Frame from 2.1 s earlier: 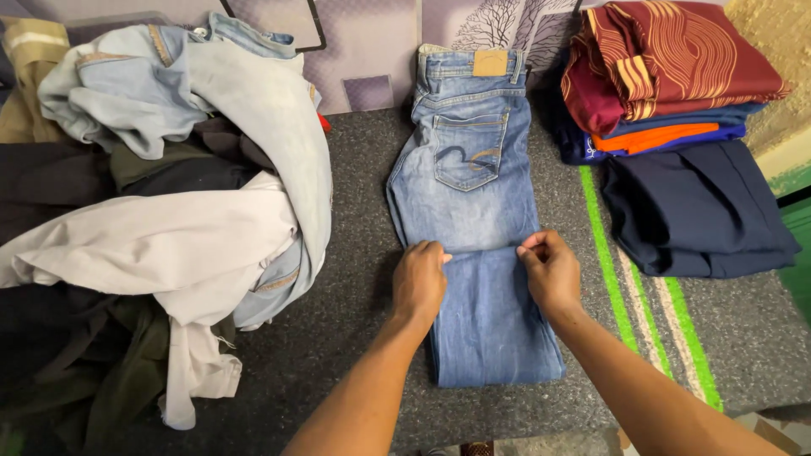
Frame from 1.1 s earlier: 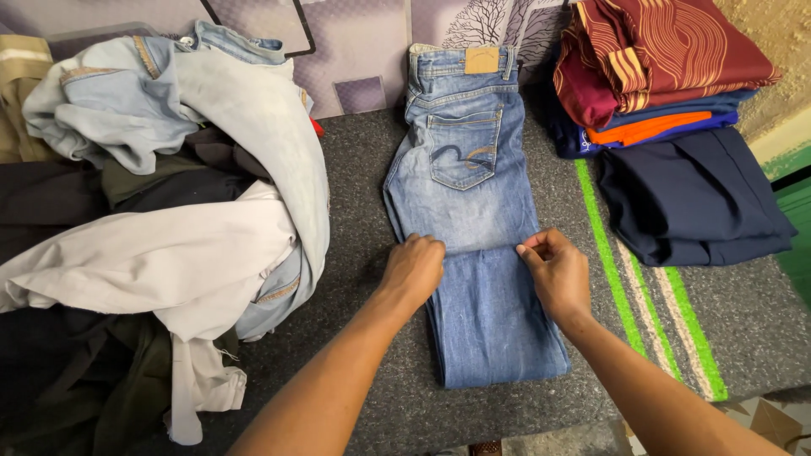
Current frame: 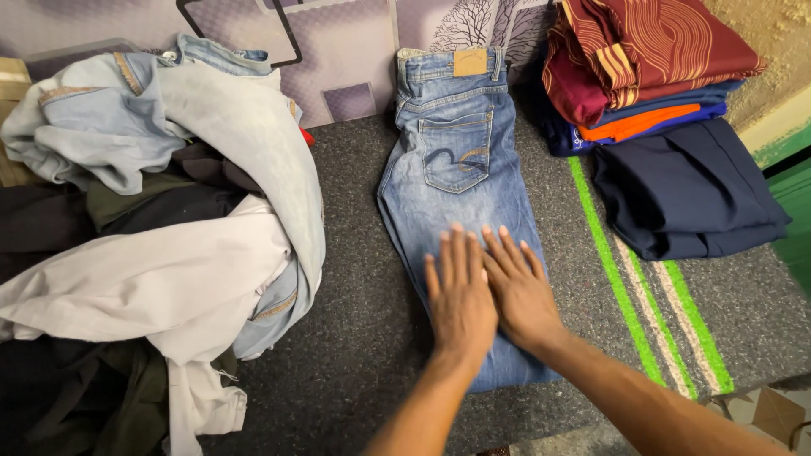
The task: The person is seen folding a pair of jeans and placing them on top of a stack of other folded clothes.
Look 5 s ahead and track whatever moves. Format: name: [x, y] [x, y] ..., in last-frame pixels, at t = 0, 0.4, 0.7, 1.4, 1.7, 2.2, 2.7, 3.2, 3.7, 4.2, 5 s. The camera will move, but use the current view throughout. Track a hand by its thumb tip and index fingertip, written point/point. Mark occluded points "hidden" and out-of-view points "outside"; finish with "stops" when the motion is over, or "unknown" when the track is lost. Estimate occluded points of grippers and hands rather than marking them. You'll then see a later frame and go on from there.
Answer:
blue denim jeans: [466, 218] [465, 222] [469, 213] [451, 252] [414, 302] [414, 294] [403, 289] [427, 303] [441, 325] [444, 334] [409, 350]
left hand: [476, 270]/[456, 240] [493, 306]/[469, 266] [478, 319]/[446, 282] [398, 367]/[389, 365] [287, 395]/[272, 402] [302, 399]/[291, 431] [278, 392]/[272, 420] [259, 370]/[239, 394] [314, 369]/[270, 359] [572, 349]/[528, 298] [459, 243]/[489, 244]
right hand: [500, 280]/[487, 237] [482, 291]/[487, 247] [497, 286]/[523, 244] [487, 358]/[488, 364] outside [546, 198]/[559, 201] [513, 176]/[521, 164] [577, 211]/[588, 206] [615, 286]/[630, 275] [593, 294]/[610, 275] [535, 345]/[541, 274]

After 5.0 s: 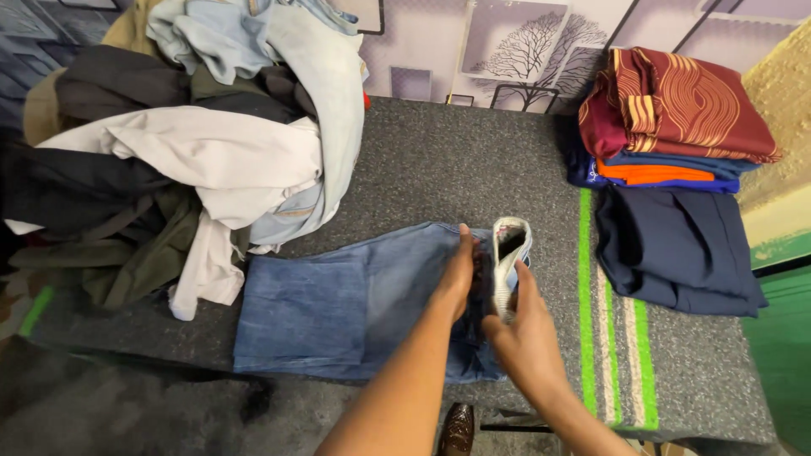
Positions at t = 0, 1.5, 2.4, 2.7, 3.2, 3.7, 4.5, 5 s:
blue denim jeans: [387, 301] [362, 307] [429, 292] [454, 298] [423, 288] [379, 283] [390, 298] [384, 296]
left hand: [461, 230]/[488, 243] [364, 279]/[342, 252] [432, 285]/[406, 251] [456, 303]/[435, 259] [393, 277]/[403, 273] [316, 279]/[360, 293] [357, 314]/[335, 308] [343, 262]/[324, 280]
right hand: [493, 320]/[518, 263] [419, 294]/[437, 240] [502, 272]/[507, 267] [551, 292]/[546, 300] [439, 276]/[475, 244] [350, 290]/[358, 258] [336, 282]/[349, 232] [351, 308]/[357, 262]

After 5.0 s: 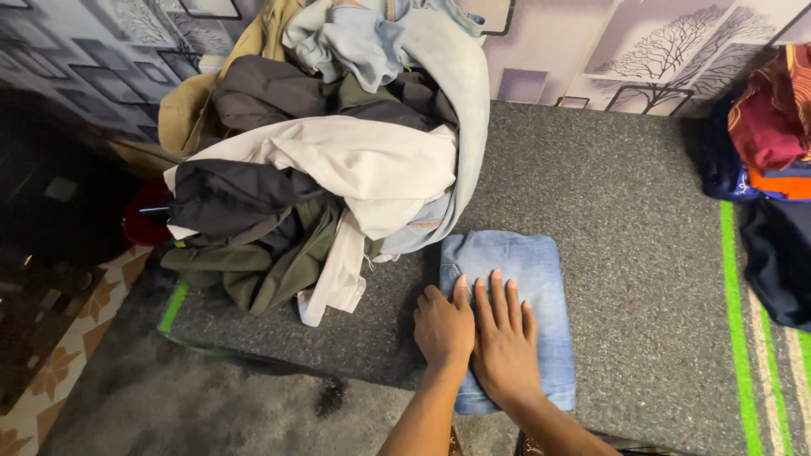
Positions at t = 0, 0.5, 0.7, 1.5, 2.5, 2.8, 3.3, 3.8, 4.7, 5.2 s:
blue denim jeans: [509, 319] [504, 319] [502, 327] [505, 319] [502, 318] [491, 315] [495, 318] [502, 312] [709, 276] outside
left hand: [464, 281]/[439, 297] [451, 240]/[434, 255] [456, 243]/[442, 241] [460, 252]/[443, 234] [474, 269]/[429, 241] [465, 289]/[422, 267] [464, 295]/[429, 287] [486, 299]/[486, 301] [670, 239]/[669, 243] outside
right hand: [473, 329]/[483, 283] [463, 347]/[474, 302] [514, 289]/[524, 266] [510, 265]/[524, 228] [483, 287]/[494, 241] [492, 307]/[506, 257] [509, 329]/[520, 282] [551, 317]/[556, 315] outside/[732, 273] outside

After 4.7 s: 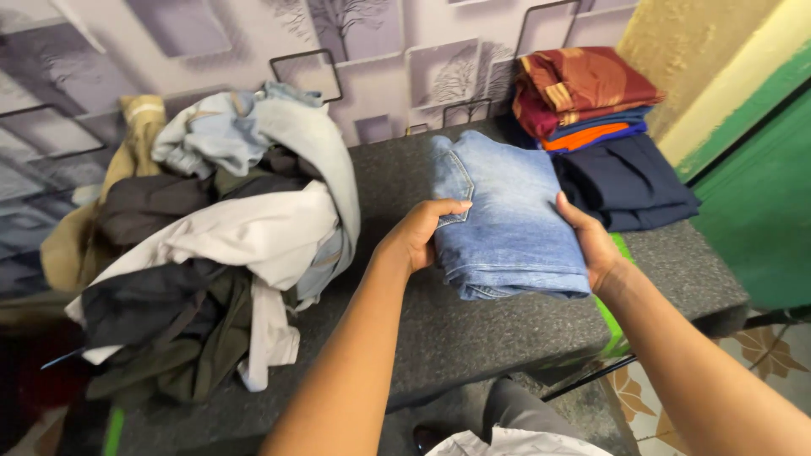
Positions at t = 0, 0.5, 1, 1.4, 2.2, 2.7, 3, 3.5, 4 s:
blue denim jeans: [509, 219] [616, 204] [666, 185] [670, 190] [658, 152] [668, 154] [667, 169] [670, 162] [653, 177]
left hand: [468, 205]/[477, 208] [573, 192]/[565, 182] [624, 145]/[617, 153] [679, 140]/[655, 100] [628, 185]/[649, 161] [644, 186]/[614, 143] [625, 189]/[601, 185] [634, 194]/[616, 186] [627, 195]/[596, 193]
right hand: [567, 194]/[530, 212] [660, 193]/[615, 182] [749, 179]/[681, 181] [696, 186]/[647, 164] [692, 181]/[669, 177] [698, 193]/[694, 198] [705, 198]/[712, 207] [627, 148]/[666, 126] [621, 164]/[652, 150]

